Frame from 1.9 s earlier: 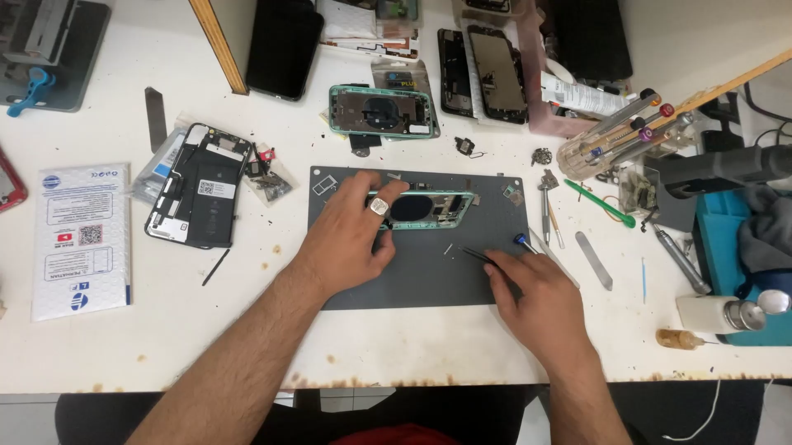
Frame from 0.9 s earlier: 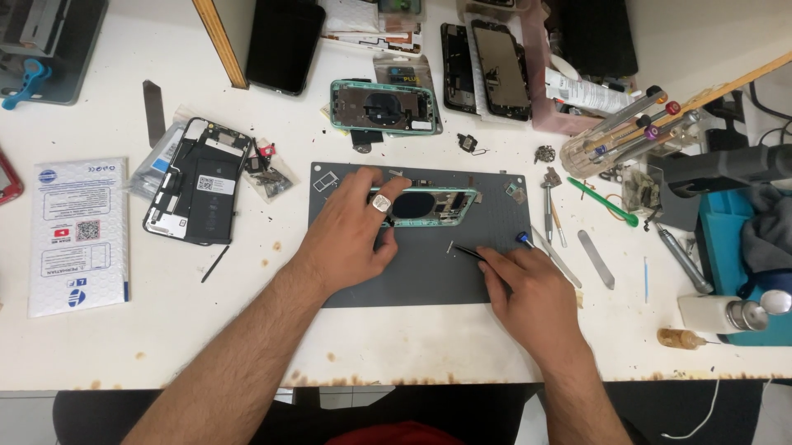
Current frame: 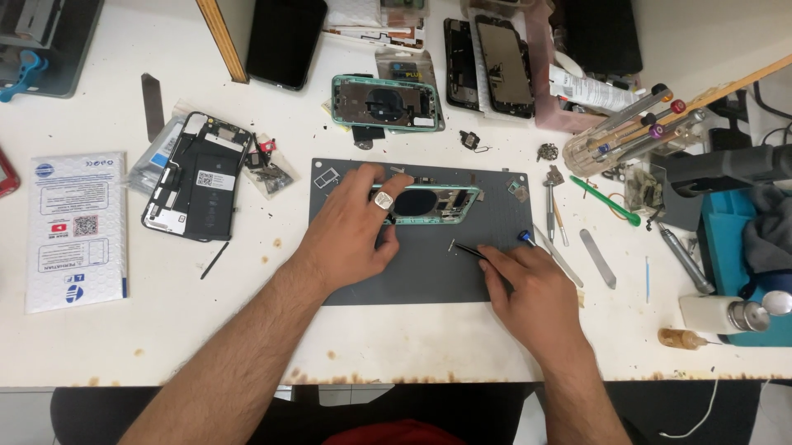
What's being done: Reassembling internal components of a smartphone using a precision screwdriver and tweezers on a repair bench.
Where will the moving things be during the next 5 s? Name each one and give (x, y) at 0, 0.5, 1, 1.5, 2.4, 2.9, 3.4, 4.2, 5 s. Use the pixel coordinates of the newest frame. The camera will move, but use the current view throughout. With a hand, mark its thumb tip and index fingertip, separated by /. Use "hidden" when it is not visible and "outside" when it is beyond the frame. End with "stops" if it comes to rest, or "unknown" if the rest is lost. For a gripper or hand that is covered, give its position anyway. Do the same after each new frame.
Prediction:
left hand: (386, 225)/(409, 178) (379, 230)/(409, 177) (359, 232)/(409, 185) (382, 223)/(408, 177) (383, 227)/(405, 180) stops

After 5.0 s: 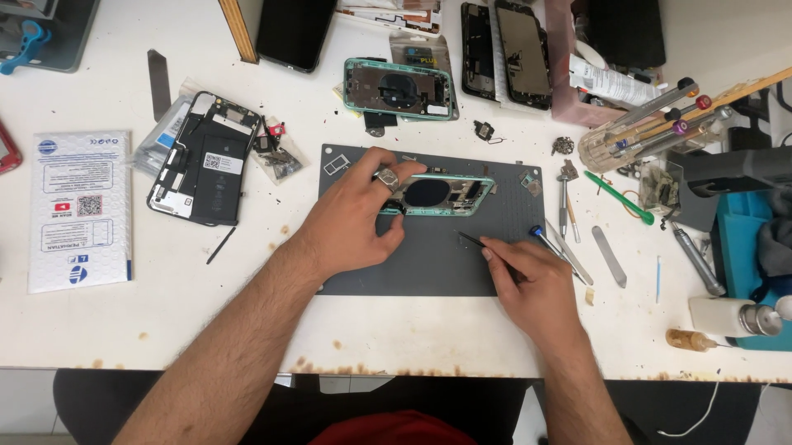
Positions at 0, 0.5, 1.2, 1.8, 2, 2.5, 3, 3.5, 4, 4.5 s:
black tweezers: (491, 250) (505, 241) (476, 236) (482, 236) (494, 237) (503, 231) (504, 250) (499, 250) (494, 245) (444, 236)
tiny metal bracket: (462, 240) (471, 238) (471, 238) (471, 238) (471, 238) (471, 238) (471, 238) (476, 233) (471, 230) (422, 219)
right hand: (489, 252)/(481, 241) (498, 249)/(499, 232) (481, 237)/(463, 227) (490, 239)/(478, 222) (495, 238)/(482, 225) (506, 243)/(497, 226) (512, 263)/(504, 248) (509, 264)/(497, 248) (504, 259)/(492, 244) (454, 250)/(442, 229)

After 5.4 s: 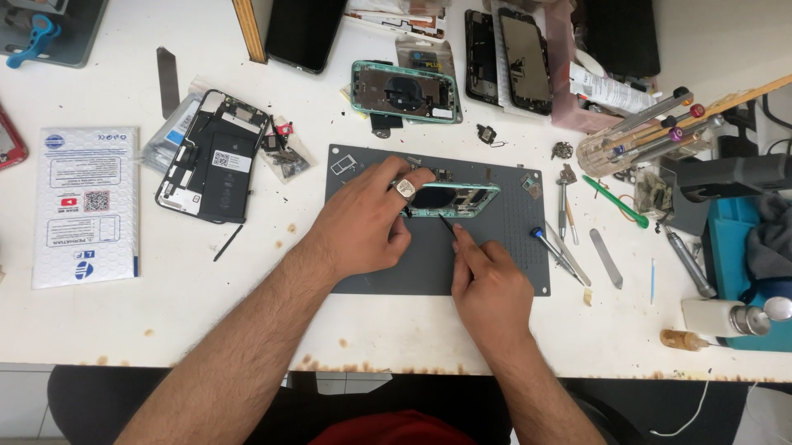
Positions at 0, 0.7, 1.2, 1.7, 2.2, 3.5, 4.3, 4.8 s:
black tweezers: (454, 235) (454, 236) (456, 237) (454, 235) (454, 235) (613, 270) stops
blue-capped precision screwdriver: (556, 253) (556, 253) (556, 253) (556, 253) (556, 253) (555, 250) (542, 246) (523, 246)
left hand: (395, 220)/(432, 173) (393, 221)/(430, 174) (391, 221)/(431, 175) (392, 219)/(430, 173) (393, 220)/(432, 172) (421, 213)/(433, 177) stops
right hand: (463, 246)/(457, 230) (459, 248)/(457, 232) (462, 245)/(458, 234) (458, 243)/(454, 229) (457, 242)/(453, 230) (564, 270)/(565, 251) (510, 258)/(538, 237) (497, 258)/(519, 240)

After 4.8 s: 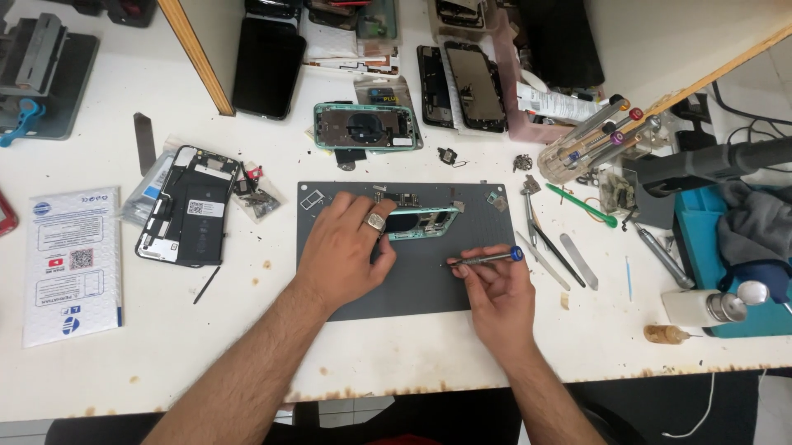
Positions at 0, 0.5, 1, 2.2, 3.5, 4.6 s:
blue-capped precision screwdriver: (484, 258) (520, 238) (519, 225) (513, 228) (520, 234) (520, 234)
right hand: (464, 272)/(481, 253) (499, 253)/(520, 224) (503, 241)/(520, 213) (494, 244)/(514, 215) (501, 250)/(517, 218) (502, 252)/(516, 221)

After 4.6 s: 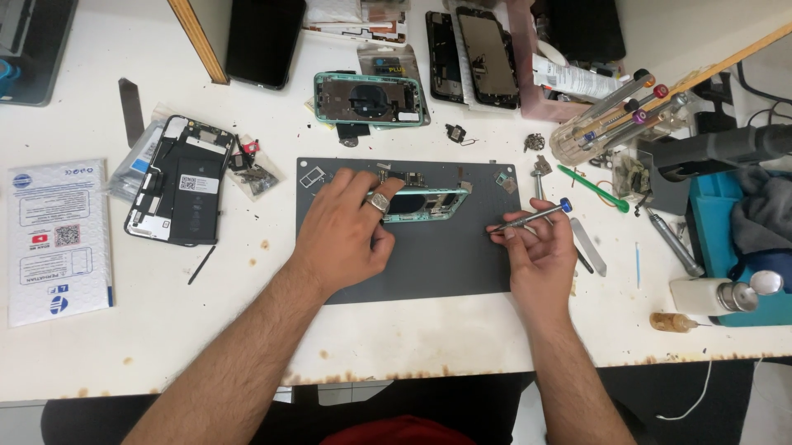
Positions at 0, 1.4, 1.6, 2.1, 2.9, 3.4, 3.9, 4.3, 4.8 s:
blue-capped precision screwdriver: (532, 218) (480, 193) (458, 193) (443, 202) (452, 198) (451, 199) (448, 198) (443, 200) (432, 201)
left hand: (375, 225)/(397, 185) (381, 226)/(398, 181) (393, 226)/(399, 182) stops
right hand: (511, 236)/(528, 204) (459, 216)/(521, 157) (444, 213)/(487, 160) (437, 216)/(471, 177) (434, 207)/(480, 173) (432, 206)/(479, 173) (432, 207)/(477, 171) (429, 208)/(469, 175) (425, 209)/(448, 175)

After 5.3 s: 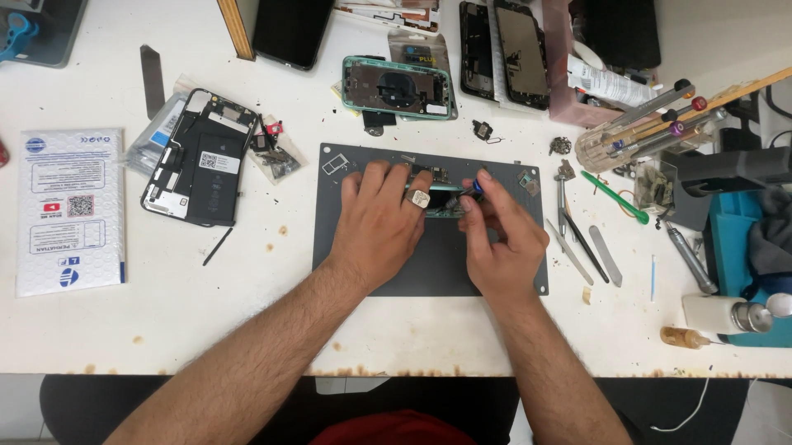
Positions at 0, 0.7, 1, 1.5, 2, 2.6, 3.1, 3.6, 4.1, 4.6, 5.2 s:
blue-capped precision screwdriver: (460, 198) (461, 198) (462, 196) (463, 197) (461, 196) (505, 228) (505, 225) (508, 222) (558, 211) stops
right hand: (469, 202)/(480, 173) (470, 198)/(482, 172) (473, 196)/(484, 168) (476, 196)/(485, 170) (460, 203)/(479, 173) (504, 239)/(529, 204) (484, 246)/(536, 198) (487, 241)/(543, 194) (533, 220)/(600, 188) stops

